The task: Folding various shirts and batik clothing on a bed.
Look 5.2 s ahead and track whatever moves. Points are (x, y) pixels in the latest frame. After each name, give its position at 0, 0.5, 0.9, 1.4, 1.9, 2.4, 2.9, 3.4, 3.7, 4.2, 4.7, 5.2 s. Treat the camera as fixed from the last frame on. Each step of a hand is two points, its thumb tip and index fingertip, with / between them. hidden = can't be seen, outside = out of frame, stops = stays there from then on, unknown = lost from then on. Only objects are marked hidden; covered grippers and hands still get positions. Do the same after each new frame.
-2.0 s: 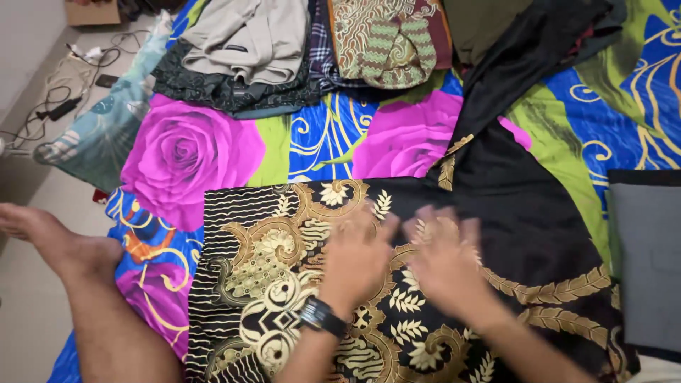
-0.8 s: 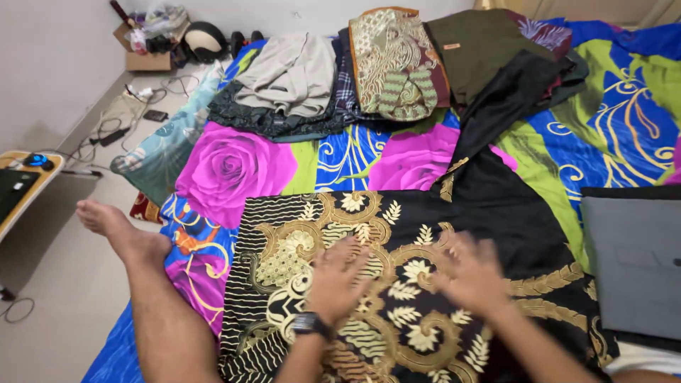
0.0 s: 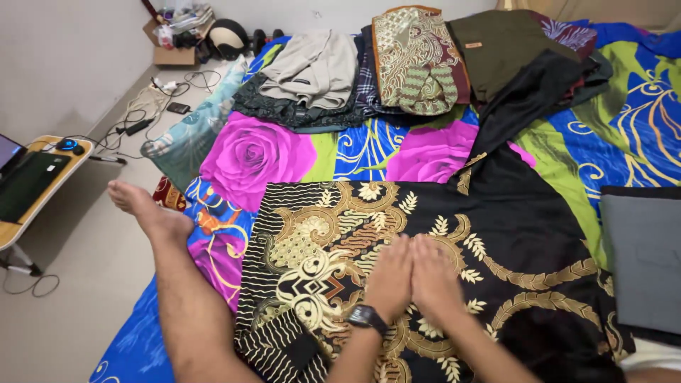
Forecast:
left hand: (402, 267)/(406, 242) (307, 252)/(292, 228) (339, 255)/(333, 229) (348, 256)/(340, 230) (316, 247)/(302, 225) (353, 262)/(348, 236) (332, 232)/(330, 215) (395, 213)/(390, 190) (302, 210)/(289, 190) (399, 255)/(395, 228) (271, 260)/(258, 238) (353, 210)/(332, 182)
right hand: (419, 268)/(422, 242) (517, 263)/(532, 231) (479, 261)/(491, 232) (477, 267)/(483, 233) (503, 255)/(526, 227) (467, 271)/(473, 238) (474, 242)/(487, 209) (411, 217)/(412, 194) (411, 216)/(413, 195) (415, 220)/(416, 197) (415, 219)/(417, 197) (408, 216)/(412, 192)

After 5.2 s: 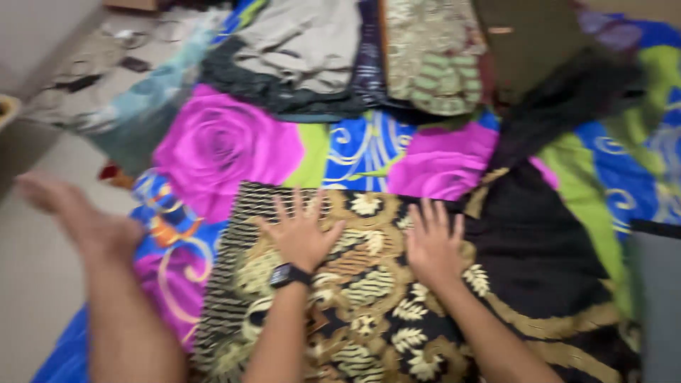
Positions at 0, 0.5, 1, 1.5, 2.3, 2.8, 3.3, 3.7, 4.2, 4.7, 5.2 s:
black and gold batik shirt: (415, 298) (415, 298) (415, 298) (415, 298) (415, 298) (415, 298) (415, 298) (417, 303) (422, 322) (426, 339) (420, 348)
left hand: (344, 223)/(320, 188) (342, 224)/(319, 190) (414, 281)/(412, 247) (316, 281)/(298, 247) (398, 243)/(397, 214) (387, 227)/(387, 200) (273, 199)/(266, 171) (278, 202)/(277, 190) (244, 261)/(239, 250) (255, 331)/(274, 301) (449, 337)/(449, 299)
right hand: (409, 233)/(415, 205) (535, 249)/(561, 223) (511, 331)/(531, 275) (530, 319)/(548, 269) (425, 256)/(429, 221) (428, 238)/(440, 202) (557, 221)/(576, 217) (537, 210)/(554, 214) (584, 279)/(584, 279) (566, 305)/(575, 294) (551, 288)/(536, 272)

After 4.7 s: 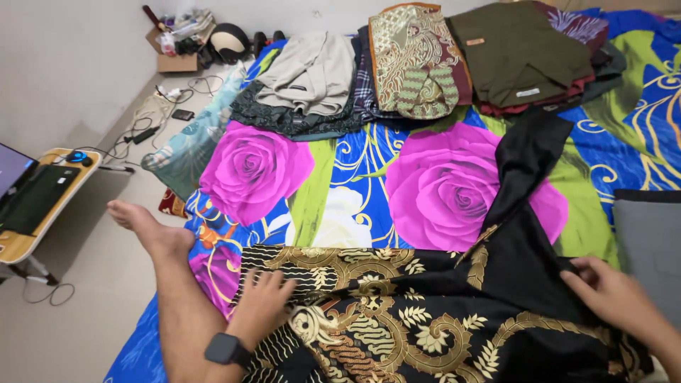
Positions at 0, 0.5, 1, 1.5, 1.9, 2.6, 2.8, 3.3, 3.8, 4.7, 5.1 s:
black and gold batik shirt: (431, 314) (420, 319) (417, 315) (412, 311) (423, 316) (434, 268) (442, 249) (436, 255) (420, 249) stops
left hand: (278, 303)/(292, 279) (439, 300)/(437, 267) (505, 299)/(488, 250) (439, 286)/(450, 275) (317, 273)/(321, 253) (277, 189)/(275, 186) (289, 171)/(284, 161) (336, 297)/(335, 275) (326, 216)/(307, 195) (333, 184)/(332, 182) (306, 193)/(291, 175)
right hand: (564, 276)/(576, 267) (542, 258)/(533, 247) (541, 305)/(517, 291) (574, 371)/(540, 354) (566, 267)/(567, 243) (596, 197)/(597, 193) (571, 177)/(579, 168) (435, 214)/(435, 189) (429, 218)/(436, 199) (410, 204)/(413, 180) (410, 204)/(413, 179)

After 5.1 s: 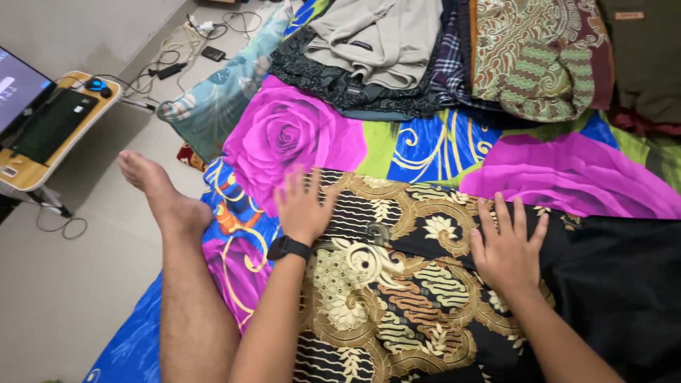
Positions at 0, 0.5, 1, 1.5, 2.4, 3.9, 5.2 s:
left hand: (343, 194)/(326, 168) (352, 194)/(341, 170) (404, 210)/(401, 180) (335, 203)/(326, 172) (350, 207)/(336, 174) (413, 193)/(387, 174) (447, 224)/(447, 198)
right hand: (474, 232)/(483, 201) (475, 231)/(483, 202) (476, 233)/(486, 202) (471, 220)/(479, 187) (408, 205)/(424, 172) (586, 258)/(612, 223) (586, 257)/(609, 222)

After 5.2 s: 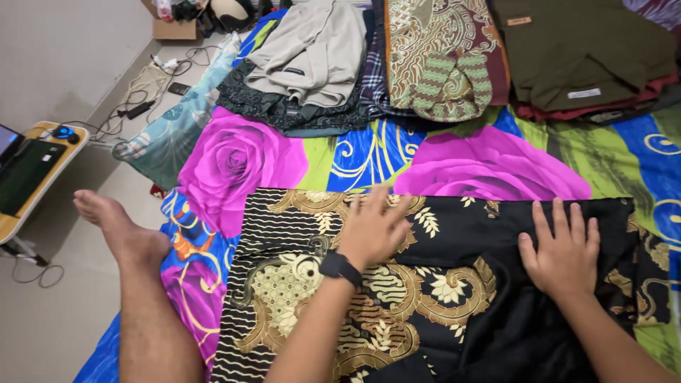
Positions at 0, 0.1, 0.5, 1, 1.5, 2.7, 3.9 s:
black and gold batik shirt: (428, 289) (428, 289) (428, 289) (428, 289) (428, 289) (419, 306) (438, 311)
left hand: (394, 220)/(393, 196) (412, 232)/(412, 199) (384, 216)/(364, 184) (425, 224)/(421, 192) (488, 243)/(486, 205) outside/(496, 382) (340, 246)/(351, 234)
right hand: (523, 236)/(538, 201) (525, 237)/(540, 202) (529, 236)/(548, 198) (515, 231)/(518, 193) (579, 239)/(607, 203) (608, 295)/(640, 314) (589, 276)/(597, 254)

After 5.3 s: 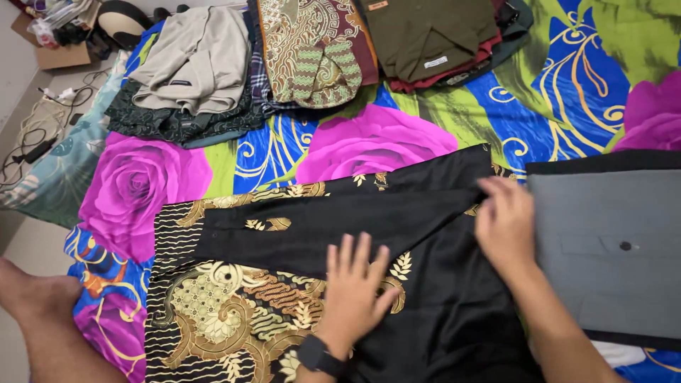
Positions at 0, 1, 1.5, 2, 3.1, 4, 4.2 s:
left hand: (389, 281)/(380, 248) (408, 259)/(402, 225) (391, 240)/(382, 209) (303, 215)/(281, 197) (266, 210)/(251, 191) (331, 244)/(314, 209) (336, 258)/(313, 212)
right hand: (495, 199)/(492, 177) (432, 231)/(441, 206) (415, 244)/(417, 208) stops

